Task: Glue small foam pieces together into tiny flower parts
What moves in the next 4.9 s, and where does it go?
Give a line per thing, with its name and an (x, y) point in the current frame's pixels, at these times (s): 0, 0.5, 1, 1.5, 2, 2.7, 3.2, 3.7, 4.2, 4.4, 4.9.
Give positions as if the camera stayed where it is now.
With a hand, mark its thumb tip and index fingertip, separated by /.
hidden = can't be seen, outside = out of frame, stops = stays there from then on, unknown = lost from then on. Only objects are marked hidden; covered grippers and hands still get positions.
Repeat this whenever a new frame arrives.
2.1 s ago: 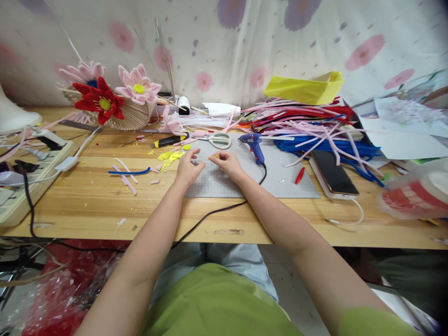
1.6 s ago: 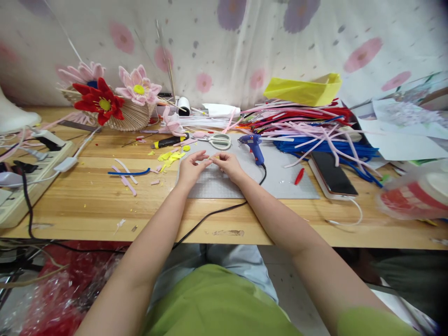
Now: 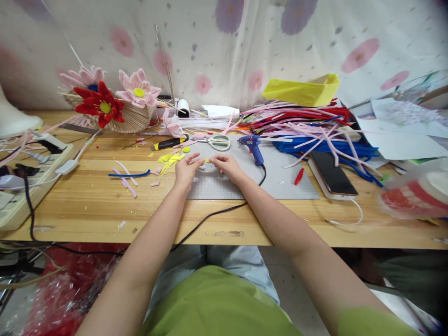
left hand: (206, 159)/(199, 154) (205, 158)/(191, 153) (206, 160)/(193, 149) (207, 159)/(191, 149) (208, 160)/(192, 150) (207, 159)/(196, 151) (206, 159)/(195, 150) (207, 160)/(192, 148) (208, 161)/(190, 149) (209, 161)/(191, 151) (208, 160)/(195, 156)
right hand: (209, 159)/(209, 164) (207, 157)/(209, 164) (208, 158)/(211, 164) (208, 158)/(211, 164) (204, 166)/(207, 155) (204, 163)/(209, 153) (205, 161)/(212, 152) (208, 158)/(215, 152) (208, 160)/(213, 153) stops

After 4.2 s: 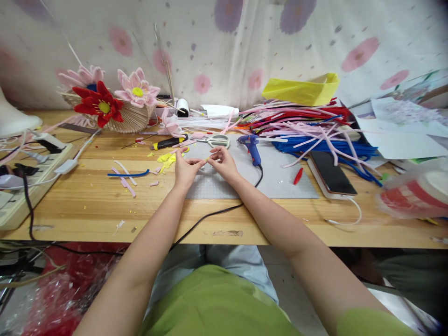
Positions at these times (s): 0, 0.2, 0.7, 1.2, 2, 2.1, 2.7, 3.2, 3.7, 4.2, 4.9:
blue hot glue gun: (252, 146) (252, 146) (252, 146) (252, 146) (252, 146) (252, 146) (252, 146) (252, 146) (252, 146) (252, 145) (231, 160)
left hand: (207, 161)/(190, 149) (208, 160)/(190, 151) (207, 159)/(194, 155) (207, 158)/(197, 151) (207, 161)/(190, 155) (207, 160)/(190, 155) (204, 160)/(193, 155) (206, 158)/(195, 154) (203, 159)/(192, 155) (202, 160)/(193, 155) (204, 162)/(197, 158)
right hand: (207, 160)/(212, 153) (205, 164)/(209, 153) (204, 164)/(210, 153) (205, 162)/(212, 153) (208, 159)/(212, 152) (207, 160)/(212, 152) (202, 165)/(208, 154) (204, 162)/(212, 153) (216, 159)/(219, 154) (245, 150)/(251, 149) (223, 165)/(226, 167)

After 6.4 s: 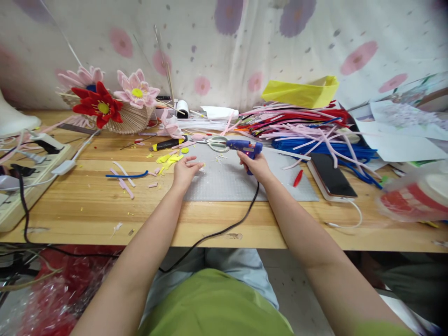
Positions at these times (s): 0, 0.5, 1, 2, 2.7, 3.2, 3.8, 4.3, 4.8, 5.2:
small yellow foam piece: (203, 165) (201, 163) (199, 162) (195, 159) (193, 157) (190, 156) (190, 156) (190, 155) (190, 154) (199, 161)
left hand: (205, 164)/(197, 158) (202, 163)/(189, 156) (201, 162)/(188, 155) (195, 158)/(180, 152) (193, 156)/(180, 148) (190, 156)/(174, 150) (189, 156)/(173, 150) (189, 155)/(173, 148) (188, 156)/(176, 147) (199, 161)/(183, 148)
right hand: (236, 152)/(241, 161) (245, 154)/(252, 149) (338, 178)/(329, 165) unknown

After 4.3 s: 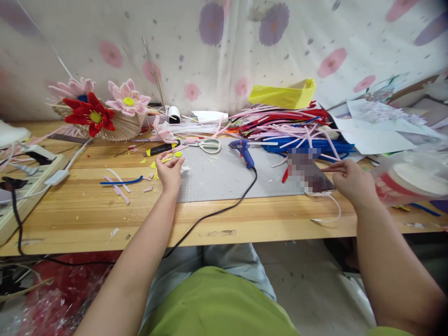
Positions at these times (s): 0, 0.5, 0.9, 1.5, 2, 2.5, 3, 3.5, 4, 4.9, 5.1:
small yellow foam piece: (183, 159) (183, 158) (192, 164) (191, 164) (190, 162) (186, 161) (185, 161) (184, 160) (182, 162) (167, 159) (168, 159)
left hand: (182, 159)/(167, 152) (182, 160)/(169, 151) (192, 164)/(176, 152) (192, 167)/(174, 146) (193, 164)/(175, 146) (184, 163)/(176, 150) (185, 160)/(177, 151) (183, 160)/(177, 150) (182, 160)/(175, 150) (168, 160)/(165, 154) (172, 160)/(167, 154)
right hand: (337, 177)/(329, 169) (290, 169)/(287, 167) (201, 162)/(199, 161) (189, 164)/(190, 159) (191, 161)/(194, 155) (206, 153)/(212, 151) (208, 154)/(212, 154) (205, 152)/(206, 154) (219, 155)/(215, 155) (200, 162)/(196, 157) (205, 156)/(201, 152)

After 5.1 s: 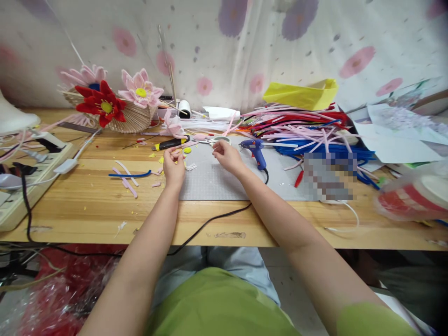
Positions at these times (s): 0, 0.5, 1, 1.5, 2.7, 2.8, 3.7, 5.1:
small yellow foam piece: (178, 154) (177, 159) (172, 156) (164, 159) hidden hidden hidden hidden
tiny white stick: hidden hidden (192, 166) (203, 170) (207, 169) (207, 168) (198, 162) (201, 160)
left hand: (181, 156)/(177, 149) (178, 159)/(177, 152) (175, 154)/(174, 151) (169, 149)/(161, 142) (202, 171)/(201, 153) (202, 171)/(201, 153) (193, 166)/(195, 148) (199, 163)/(201, 165)
right hand: (215, 154)/(212, 149) (210, 157)/(203, 150) (196, 168)/(190, 164) (205, 171)/(202, 165) (210, 168)/(208, 162) (210, 167)/(210, 161) (226, 148)/(231, 144) unknown

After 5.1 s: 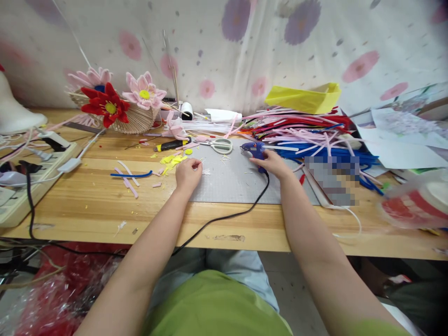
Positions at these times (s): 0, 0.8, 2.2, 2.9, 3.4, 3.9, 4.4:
blue hot glue gun: hidden (230, 162) (257, 147) (258, 152) stops
small yellow foam piece: hidden hidden hidden (184, 166) (189, 160) (217, 161) (214, 161)
tiny white stick: (202, 161) (203, 164) (164, 150) (161, 150) (163, 152) (208, 162) (209, 162)
left hand: (200, 165)/(201, 167) (201, 167)/(201, 169) (168, 149)/(169, 150) (165, 151)/(166, 152) (169, 151)/(169, 152) (209, 161)/(207, 163) (211, 162)/(209, 165)

